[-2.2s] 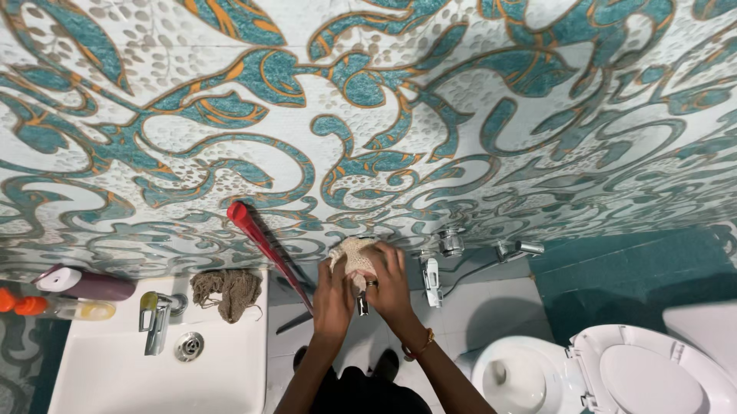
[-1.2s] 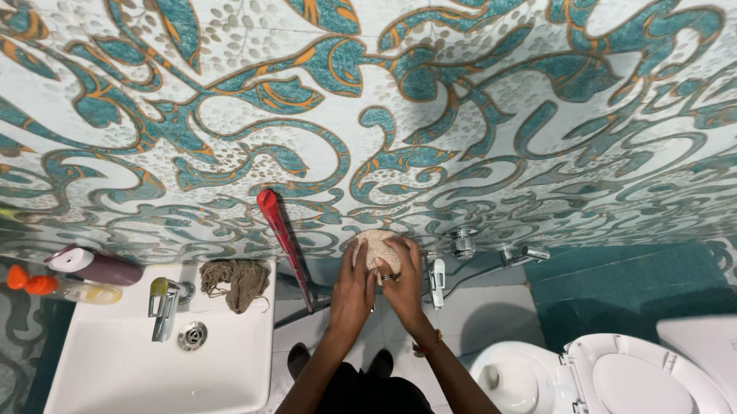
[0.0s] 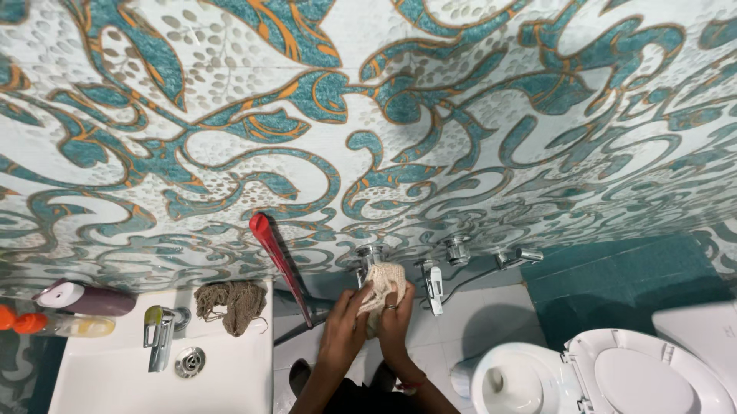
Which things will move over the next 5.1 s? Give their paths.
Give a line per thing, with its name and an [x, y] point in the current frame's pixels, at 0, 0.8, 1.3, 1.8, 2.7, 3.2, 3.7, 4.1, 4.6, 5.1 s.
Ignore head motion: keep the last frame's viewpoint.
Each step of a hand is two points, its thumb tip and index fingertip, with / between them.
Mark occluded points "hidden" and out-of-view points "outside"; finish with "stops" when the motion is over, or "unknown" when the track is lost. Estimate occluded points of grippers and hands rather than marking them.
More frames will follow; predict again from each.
beige knitted cloth: [383, 287] [369, 260] [362, 255] [329, 253] [322, 259] [338, 258] [341, 257] [340, 281] [334, 269] [335, 254]
left hand: [365, 310]/[370, 281] [349, 266]/[345, 258] [346, 257]/[353, 258] [323, 252]/[326, 273] [323, 258]/[330, 266] [334, 269]/[309, 255] [333, 255]/[321, 248] [332, 281]/[315, 276] [320, 273]/[308, 262] [322, 274]/[315, 251]
right hand: [395, 285]/[397, 273] [380, 266]/[394, 249] [376, 263]/[383, 248] [346, 280]/[352, 249] [336, 284]/[339, 250] [350, 274]/[348, 252] [337, 265]/[351, 247] [340, 285]/[349, 268] [336, 274]/[341, 253] [333, 262]/[339, 243]

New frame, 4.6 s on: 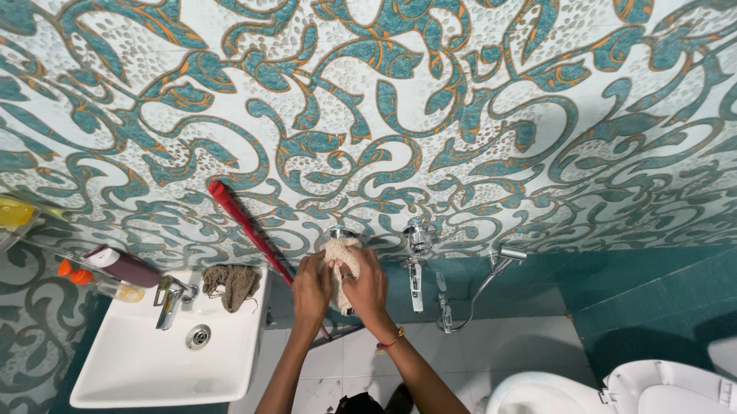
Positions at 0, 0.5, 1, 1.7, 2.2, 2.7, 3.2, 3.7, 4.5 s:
beige knitted cloth: [342, 260] [345, 248] [335, 239] [348, 246] [335, 247] [345, 254] [367, 290] [357, 292] [347, 248]
left hand: [329, 261]/[321, 251] [332, 264]/[328, 243] [330, 257]/[320, 237] [341, 257]/[329, 241] [334, 260]/[322, 244] [329, 269]/[328, 251] [357, 301]/[340, 272] [343, 302]/[340, 283] [335, 262]/[329, 259]
right hand: [344, 265]/[350, 247] [342, 255]/[349, 239] [337, 253]/[340, 234] [346, 255]/[355, 238] [349, 258]/[329, 239] [345, 267]/[344, 243] [374, 294]/[385, 276] [365, 304]/[381, 269] [345, 247]/[358, 244]

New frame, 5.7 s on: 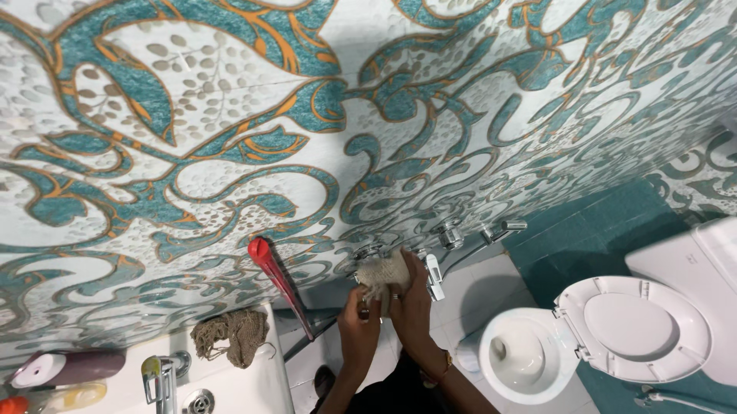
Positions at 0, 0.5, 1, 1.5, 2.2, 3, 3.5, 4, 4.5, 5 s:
beige knitted cloth: [382, 276] [360, 286] [380, 296] [382, 294] [377, 293] [357, 267] [330, 269] [343, 275] [343, 284] [346, 284]
left hand: [375, 297]/[367, 286] [367, 309]/[362, 303] [372, 312]/[366, 309] [368, 310]/[361, 309] [348, 288]/[346, 281] [330, 265]/[349, 259] [317, 273]/[328, 275] [338, 280]/[338, 269] [339, 290]/[348, 289] [342, 292]/[314, 290]
right hand: [395, 288]/[409, 254] [380, 300]/[375, 271] [388, 295]/[395, 274] [380, 294]/[389, 281] [384, 300]/[392, 277] [374, 271]/[382, 259] [344, 300]/[349, 263] [372, 277]/[369, 259] [376, 278]/[363, 268] [378, 284]/[373, 271]

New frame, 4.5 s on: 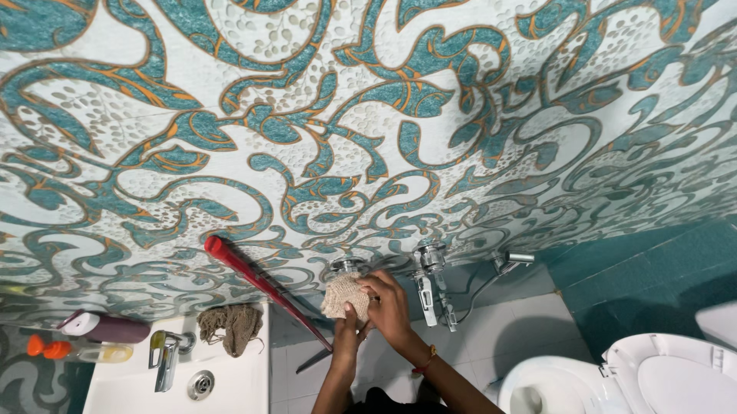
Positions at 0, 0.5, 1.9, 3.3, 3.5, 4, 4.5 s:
beige knitted cloth: [346, 296] [349, 296] [378, 322] [433, 292] [418, 269] [435, 267] [427, 278]
left hand: [345, 303]/[358, 305] [346, 305]/[325, 302] [373, 337]/[369, 325] [410, 292]/[403, 277] [403, 270]/[388, 263] [422, 275]/[421, 278] [424, 287]/[436, 287]
right hand: [372, 291]/[359, 279] [376, 297]/[370, 284] [395, 313]/[394, 304] [448, 285]/[452, 267] [430, 261]/[438, 246] [436, 272]/[444, 255] [439, 290]/[433, 273]

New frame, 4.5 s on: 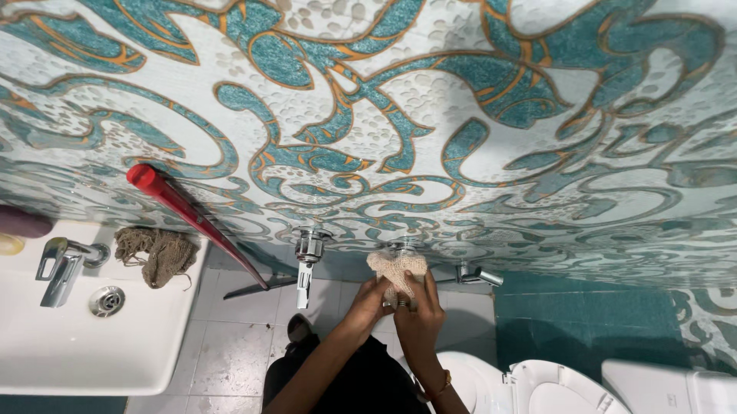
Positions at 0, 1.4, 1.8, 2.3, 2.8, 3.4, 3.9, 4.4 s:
beige knitted cloth: [397, 270] [426, 285] [419, 287] [418, 293] [419, 303] [418, 311] [416, 298] [416, 308]
left hand: [389, 276]/[402, 280] [416, 292]/[411, 259] [407, 292]/[403, 274] [405, 287]/[409, 266] [408, 294]/[412, 277] [400, 299]/[409, 280] [400, 303]/[403, 288] [401, 309]/[408, 294]
right hand: [405, 294]/[407, 273] [433, 288]/[444, 275] [427, 285]/[433, 271] [426, 281]/[429, 267] [428, 287]/[431, 279] [425, 295]/[429, 285] [412, 299]/[425, 287] [412, 310]/[426, 299]

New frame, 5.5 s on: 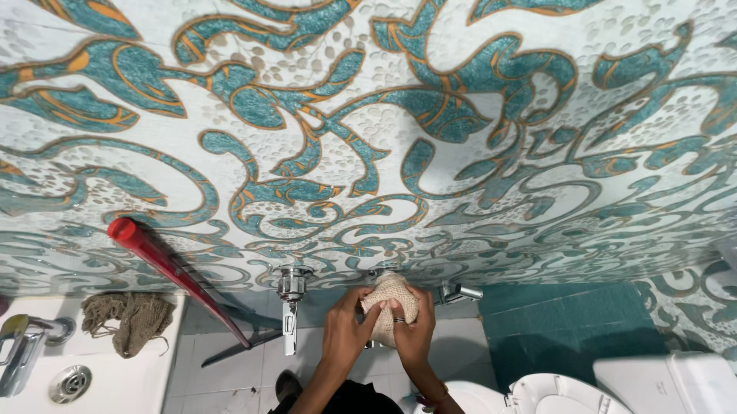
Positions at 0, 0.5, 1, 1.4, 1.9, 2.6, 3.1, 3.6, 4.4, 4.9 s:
beige knitted cloth: [389, 301] [389, 299] [393, 289] [395, 291] [407, 318] [398, 304] [410, 306] [410, 302] [386, 317] [387, 327]
left hand: [377, 302]/[368, 288] [375, 303]/[370, 298] [376, 295]/[382, 301] [387, 286]/[383, 283] [393, 313]/[393, 315] [373, 322]/[392, 319] [388, 325]/[384, 316] [384, 313]/[401, 321] [362, 324]/[372, 319] [367, 315]/[357, 294]
right hand: [393, 297]/[404, 284] [386, 305]/[405, 286] [400, 301]/[423, 277] [408, 282]/[404, 275] [414, 309]/[424, 304] [397, 332]/[396, 294] [415, 323]/[420, 287] [420, 319]/[424, 282] [401, 332]/[400, 302] [402, 330]/[406, 315]

